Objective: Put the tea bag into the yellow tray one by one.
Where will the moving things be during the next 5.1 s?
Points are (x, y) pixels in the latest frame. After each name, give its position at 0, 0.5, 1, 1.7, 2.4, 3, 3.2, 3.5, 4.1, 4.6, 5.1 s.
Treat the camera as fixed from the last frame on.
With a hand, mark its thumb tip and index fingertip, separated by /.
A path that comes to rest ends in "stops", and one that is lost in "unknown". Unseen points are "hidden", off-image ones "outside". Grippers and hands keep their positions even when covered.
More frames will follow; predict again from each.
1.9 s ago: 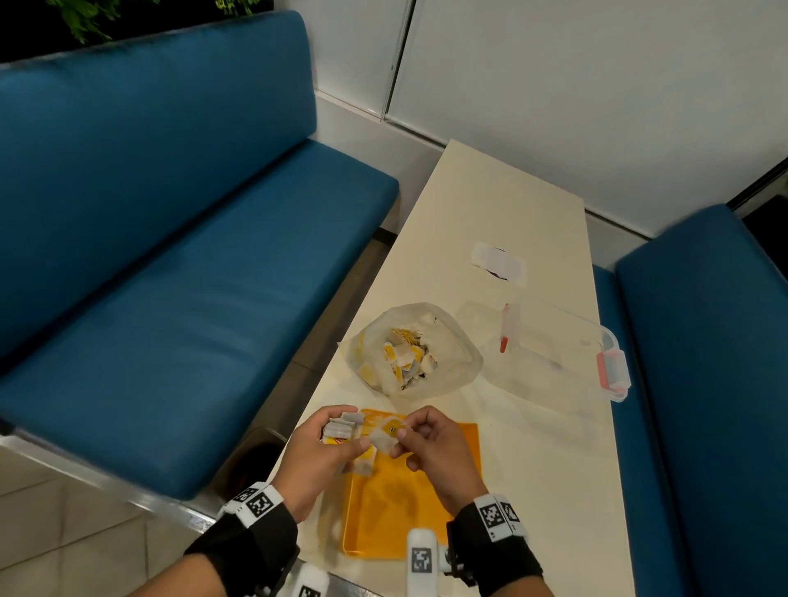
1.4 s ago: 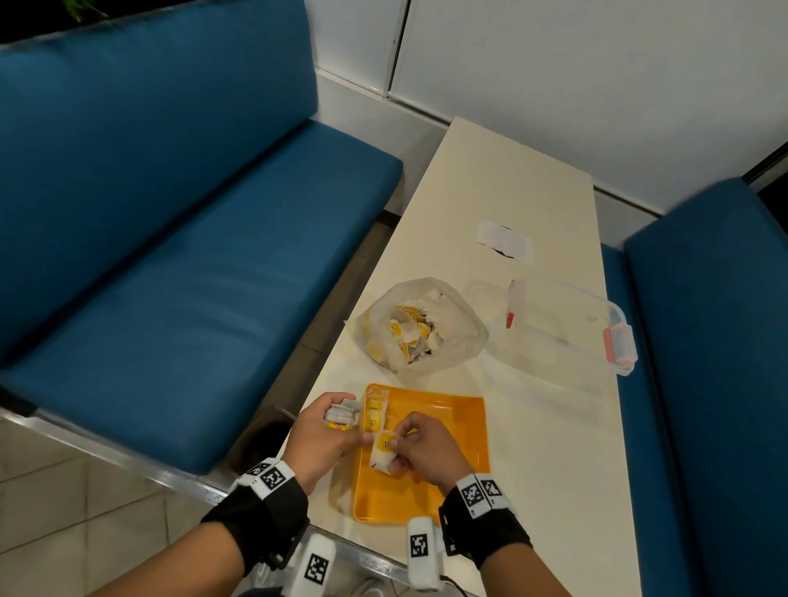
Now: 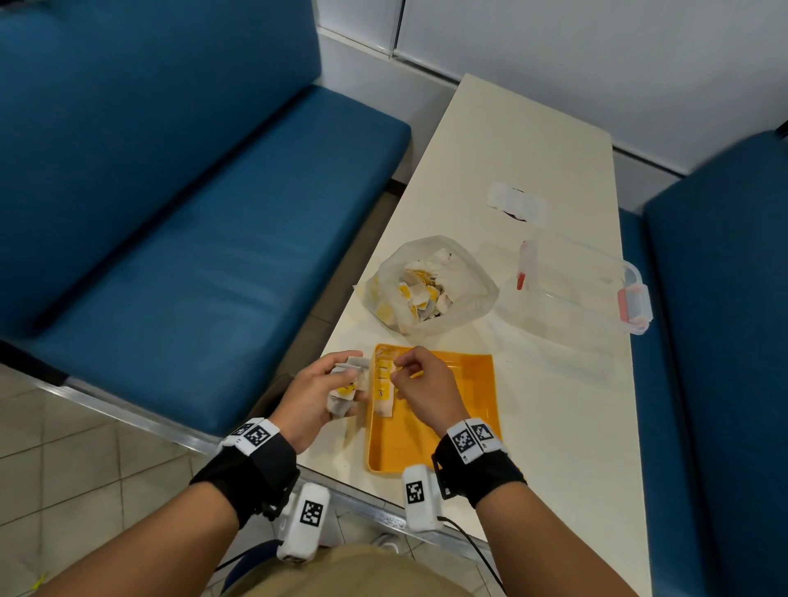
small bunch of tea bags: (347, 385) (359, 393) (350, 397) (333, 401) (343, 395) (353, 393) (349, 392) (342, 400) stops
tea bag with yellow tag: hidden hidden (373, 385) (403, 390) (385, 419) stops
tea bag with yellow tag: hidden hidden hidden hidden hidden hidden hidden hidden hidden (365, 382) (378, 331)
left hand: (356, 374)/(365, 357) (364, 378)/(377, 359) (357, 369)/(373, 373) (337, 380)/(355, 366) (372, 402)/(363, 392) (372, 411)/(372, 391) (371, 394)/(372, 382) (347, 368)/(369, 371) (353, 371)/(373, 377) (356, 376)/(367, 377) (360, 378)/(371, 375)
right hand: (395, 374)/(396, 366) (382, 368)/(387, 359) (383, 388)/(375, 380) (411, 390)/(414, 387) (389, 413)/(395, 408) (389, 401)/(388, 397) (387, 399)/(392, 388) (371, 394)/(360, 389) (362, 394)/(354, 384) (378, 379)/(368, 376) (389, 331)/(381, 326)

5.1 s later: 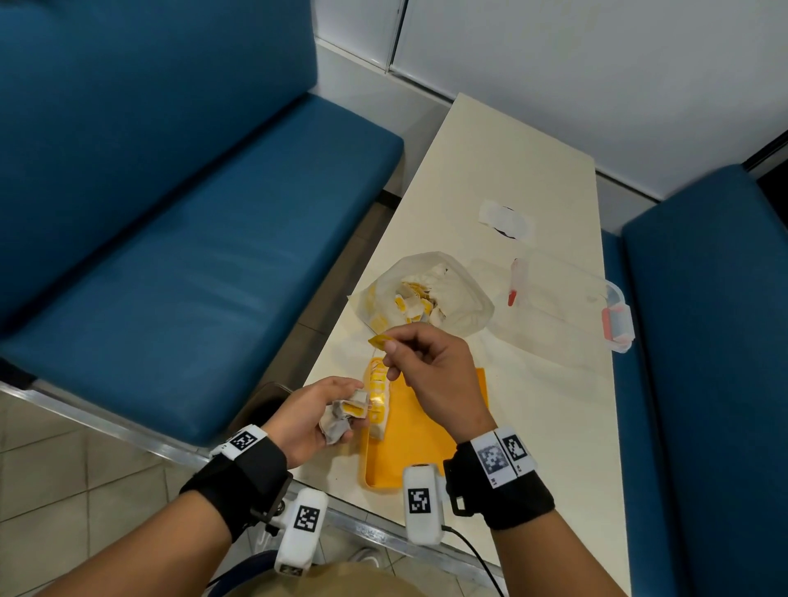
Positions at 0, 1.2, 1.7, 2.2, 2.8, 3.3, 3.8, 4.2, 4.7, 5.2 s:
tea bag with yellow tag: (379, 345) (380, 379) (378, 391) (381, 360) (380, 445) (381, 435) stops
tea bag with yellow tag: hidden hidden hidden hidden hidden hidden hidden (355, 408) (359, 391) (393, 380)
left hand: (355, 390)/(366, 387) (362, 376)/(378, 381) (369, 380)/(387, 393) (369, 394)/(376, 396) (372, 407)/(364, 405) (374, 418)/(366, 402) (375, 418)/(366, 403) (341, 386)/(364, 383) (348, 390)/(370, 381) (346, 390)/(365, 380)
right hand: (390, 344)/(383, 340) (396, 386)/(388, 364) (384, 393)/(383, 384) (390, 366)/(393, 367) (387, 436)/(390, 433) (381, 419)/(383, 417) (381, 413)/(386, 412) (389, 402)/(394, 395) (370, 397)/(363, 388) (391, 392)/(393, 375)

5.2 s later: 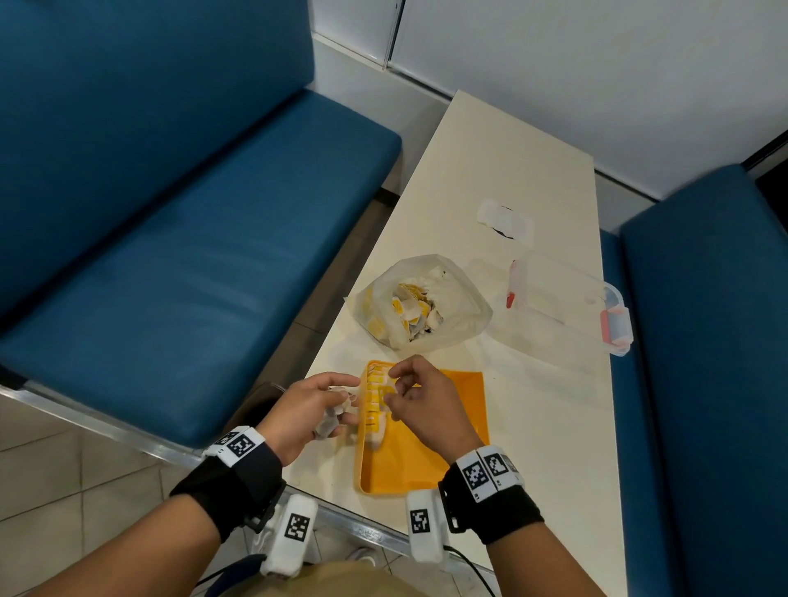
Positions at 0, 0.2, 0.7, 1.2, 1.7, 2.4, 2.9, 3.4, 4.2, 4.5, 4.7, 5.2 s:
small bunch of tea bags: (331, 417) (326, 421) (348, 399) hidden hidden (340, 407) (342, 405) hidden hidden hidden hidden hidden
tea bag with yellow tag: (389, 385) (390, 404) (381, 397) (387, 413) (376, 455) (373, 446) (373, 452) (373, 452) (373, 452) hidden hidden hidden
tea bag with yellow tag: hidden hidden hidden hidden hidden hidden (353, 403) (383, 395) (378, 394) (384, 431) (377, 460) (372, 464)
left hand: (342, 395)/(362, 385) (345, 395)/(359, 389) (382, 411)/(371, 406) (370, 392)/(363, 396) (372, 424)/(358, 418) (373, 424)/(359, 401) (349, 423)/(360, 369) (340, 399)/(350, 375) (380, 405)/(381, 407) (368, 411)/(360, 392) (370, 430)/(360, 400) (366, 434)/(364, 407)
right hand: (387, 397)/(390, 381) (395, 404)/(387, 400) (388, 395)/(385, 381) (395, 409)/(397, 409) (379, 453)/(382, 448) (379, 441)/(386, 429) (369, 395)/(370, 394) (389, 394)/(393, 379) (387, 392)/(389, 396) (390, 423)/(395, 425) (383, 454)/(388, 452) (375, 445)/(380, 443)

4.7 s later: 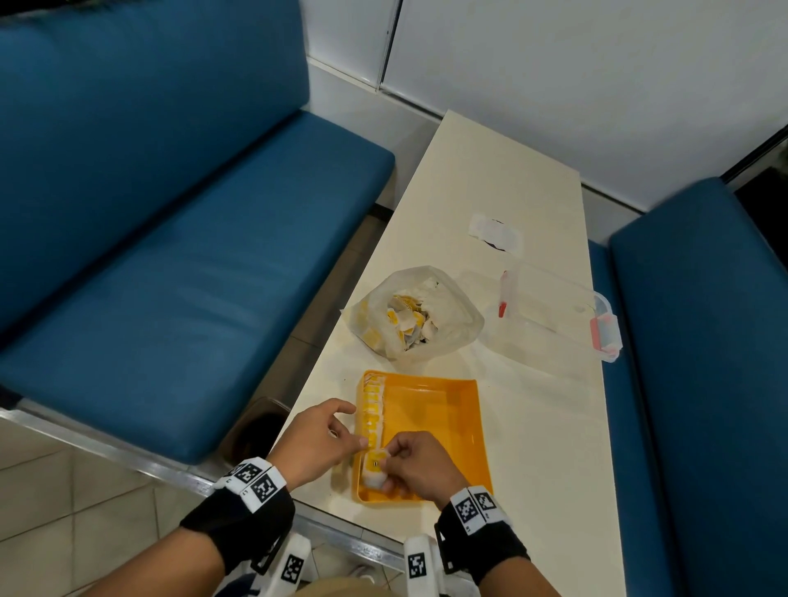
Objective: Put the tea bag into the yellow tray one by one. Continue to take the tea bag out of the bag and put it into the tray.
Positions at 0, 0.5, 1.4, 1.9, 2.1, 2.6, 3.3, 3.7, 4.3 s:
tea bag with yellow tag: hidden hidden (336, 429) (366, 405) (356, 406) (382, 448) (371, 473) stops
left hand: (368, 439)/(358, 410) (364, 443)/(362, 417) (318, 364)/(358, 382) (358, 381)/(366, 366) (353, 412)/(358, 408) (361, 418)/(352, 409) (367, 446)/(366, 404) (371, 445)/(364, 407) (397, 321)/(410, 301)
right hand: (381, 463)/(386, 461) (372, 455)/(378, 452) (316, 448)/(323, 429) (353, 410)/(355, 409) (366, 401)/(368, 401) (387, 436)/(393, 437) (376, 456)/(376, 453) (375, 463)/(379, 453) (471, 322)/(467, 321)

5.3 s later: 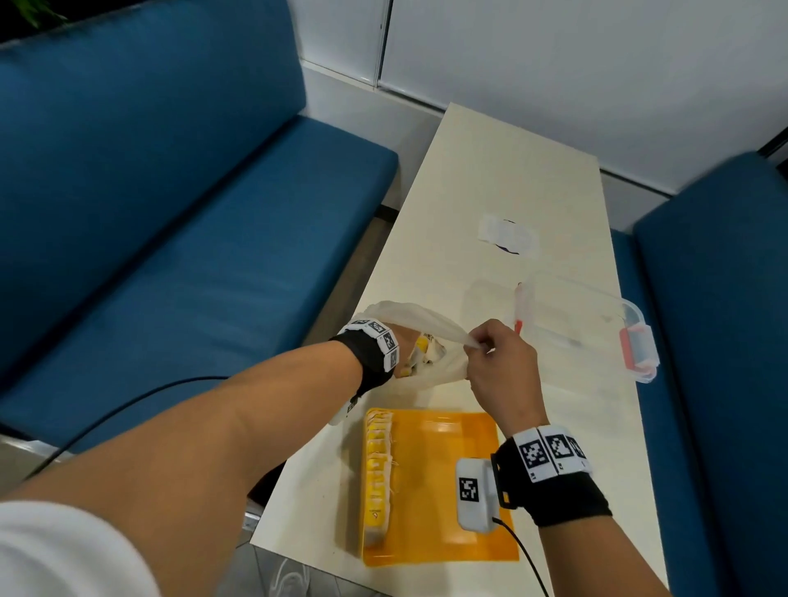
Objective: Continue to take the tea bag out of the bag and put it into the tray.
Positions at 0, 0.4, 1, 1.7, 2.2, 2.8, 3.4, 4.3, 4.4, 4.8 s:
large bunch of tea bags: hidden hidden hidden (422, 345) (404, 333) (342, 426) (334, 448) (319, 449) (321, 450) (347, 453)
tea bag with yellow tag: hidden hidden hidden hidden hidden (343, 438) (340, 466) (396, 467) (396, 491) (381, 539)
left hand: (400, 358)/(400, 348) (411, 335)/(404, 345) (412, 357)/(412, 344) (423, 336)/(420, 335) (421, 325)/(433, 315) (346, 391)/(372, 386) (336, 411)/(363, 414) (319, 417)/(342, 421) (321, 417)/(343, 420) (336, 418)/(365, 419)
right hand: (478, 347)/(467, 345) (485, 343)/(476, 340) (489, 349)/(477, 343) (490, 341)/(481, 343) (484, 340)/(481, 339) (348, 455)/(339, 417) (350, 465)/(335, 447) (407, 459)/(413, 455) (406, 483)/(411, 475) (391, 539)/(389, 525)

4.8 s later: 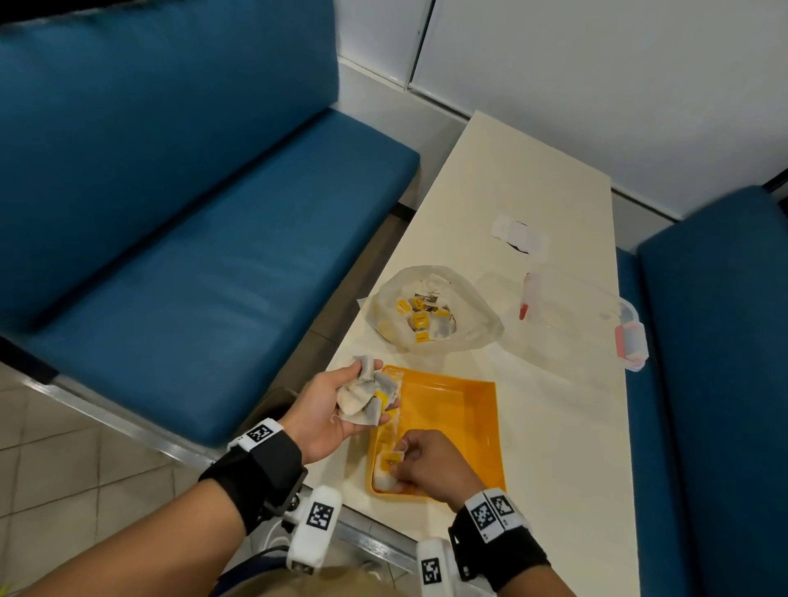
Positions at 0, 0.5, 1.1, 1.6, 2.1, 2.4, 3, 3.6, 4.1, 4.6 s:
large bunch of tea bags: (366, 394) (376, 411) (374, 412) (384, 416) (379, 410) (377, 406) (368, 416) stops
tea bag with yellow tag: hidden hidden hidden hidden (396, 382) (412, 384) (427, 406) (409, 388) (407, 383) (409, 381)
left hand: (360, 362)/(384, 368) (373, 379)/(396, 384) (370, 381)/(393, 386) (395, 390)/(408, 400) (402, 399)/(408, 400) (396, 390)/(405, 394) (387, 401)/(393, 404) (391, 409)/(394, 413) stops
right hand: (396, 475)/(396, 462) (390, 487)/(382, 469) (374, 484)/(386, 438) (410, 367)/(404, 355) (406, 378)/(410, 375) (431, 377)/(420, 371) (448, 393)/(435, 395) (423, 382)/(418, 383) (414, 373)/(415, 373) (415, 373)/(416, 370)

